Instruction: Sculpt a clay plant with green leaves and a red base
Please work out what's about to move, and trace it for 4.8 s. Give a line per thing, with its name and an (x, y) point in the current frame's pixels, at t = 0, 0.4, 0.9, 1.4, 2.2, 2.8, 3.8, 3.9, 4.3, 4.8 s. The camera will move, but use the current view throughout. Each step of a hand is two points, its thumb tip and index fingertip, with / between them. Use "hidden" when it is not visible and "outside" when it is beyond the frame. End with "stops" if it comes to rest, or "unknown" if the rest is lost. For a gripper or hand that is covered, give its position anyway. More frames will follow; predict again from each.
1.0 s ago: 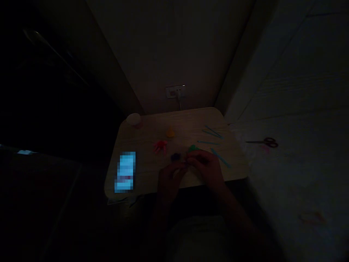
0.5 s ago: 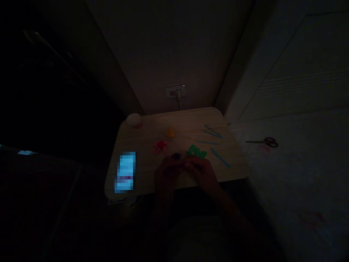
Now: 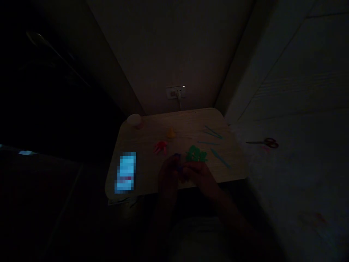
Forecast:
left hand: (175, 171)/(178, 162) (178, 171)/(180, 171) (176, 170)/(176, 172) (179, 171)/(180, 172) (182, 172)/(181, 170) (186, 176)/(176, 184) (175, 166)/(173, 171) (174, 166)/(174, 171) (174, 167)/(175, 167) (173, 165)/(174, 164)
right hand: (180, 168)/(181, 177) (181, 168)/(182, 182) (178, 170)/(178, 176) (182, 165)/(182, 170) (177, 175)/(178, 175) (181, 170)/(186, 179) (183, 166)/(196, 170) (183, 165)/(194, 170) (185, 165)/(186, 168) (180, 171)/(183, 169)

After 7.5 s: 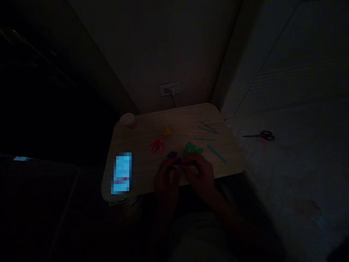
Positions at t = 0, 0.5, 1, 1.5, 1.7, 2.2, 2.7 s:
left hand: (179, 166)/(177, 160) (177, 167)/(175, 164) (175, 166)/(177, 164) (181, 170)/(177, 163) (177, 168)/(176, 164) (179, 170)/(178, 168) (179, 166)/(179, 162)

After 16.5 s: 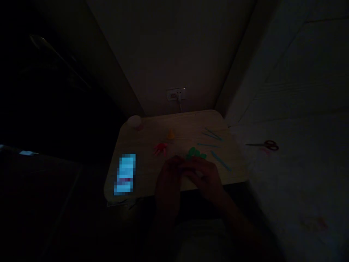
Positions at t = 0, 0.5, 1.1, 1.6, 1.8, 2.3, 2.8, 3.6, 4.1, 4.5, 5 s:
small purple clay piece: (181, 167) (184, 166) (184, 169) (170, 166) (167, 163) (172, 170) (169, 168) (182, 170) (182, 172) (183, 169) (185, 172)
left hand: (168, 166)/(179, 161) (187, 170)/(186, 163) (188, 173)/(187, 164) (172, 165)/(171, 164) (163, 162)/(165, 157) (176, 167)/(168, 165) (166, 161)/(169, 161) (182, 170)/(185, 169) (179, 172)/(181, 172) (179, 170)/(179, 166) (181, 172)/(181, 170)
right hand: (182, 171)/(178, 170) (185, 164)/(186, 169) (183, 169)/(184, 173) (188, 163)/(184, 172) (191, 160)/(187, 167) (189, 162)/(187, 169) (188, 163)/(187, 168) (183, 171)/(178, 169) (182, 173)/(179, 176) (185, 169)/(184, 171) (188, 166)/(187, 182)

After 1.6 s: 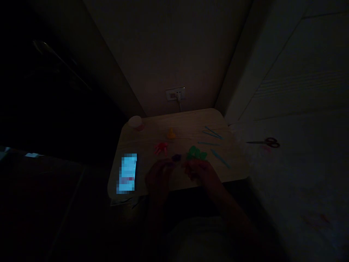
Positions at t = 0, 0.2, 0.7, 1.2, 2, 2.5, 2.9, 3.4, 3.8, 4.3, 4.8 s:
small purple clay piece: (171, 164) (168, 162) (172, 169) (170, 167) (183, 168) (182, 171) (183, 168) (185, 170) (182, 167) (181, 172) (184, 169)
left hand: (173, 164)/(172, 162) (164, 161)/(166, 156) (176, 165)/(169, 163) (166, 160)/(170, 160) (183, 169)/(186, 167) (180, 170)/(182, 170) (180, 168)/(180, 165) (182, 170)/(182, 169) (179, 169)/(180, 170) (179, 167)/(181, 179) (181, 170)/(182, 171)
right hand: (188, 161)/(185, 170) (192, 158)/(187, 165) (189, 160)/(188, 167) (188, 161)/(187, 166) (183, 170)/(179, 167) (183, 171)/(179, 174) (186, 167)/(185, 169) (189, 164)/(188, 180) (185, 168)/(180, 167) (181, 171)/(182, 176) (186, 167)/(185, 172)

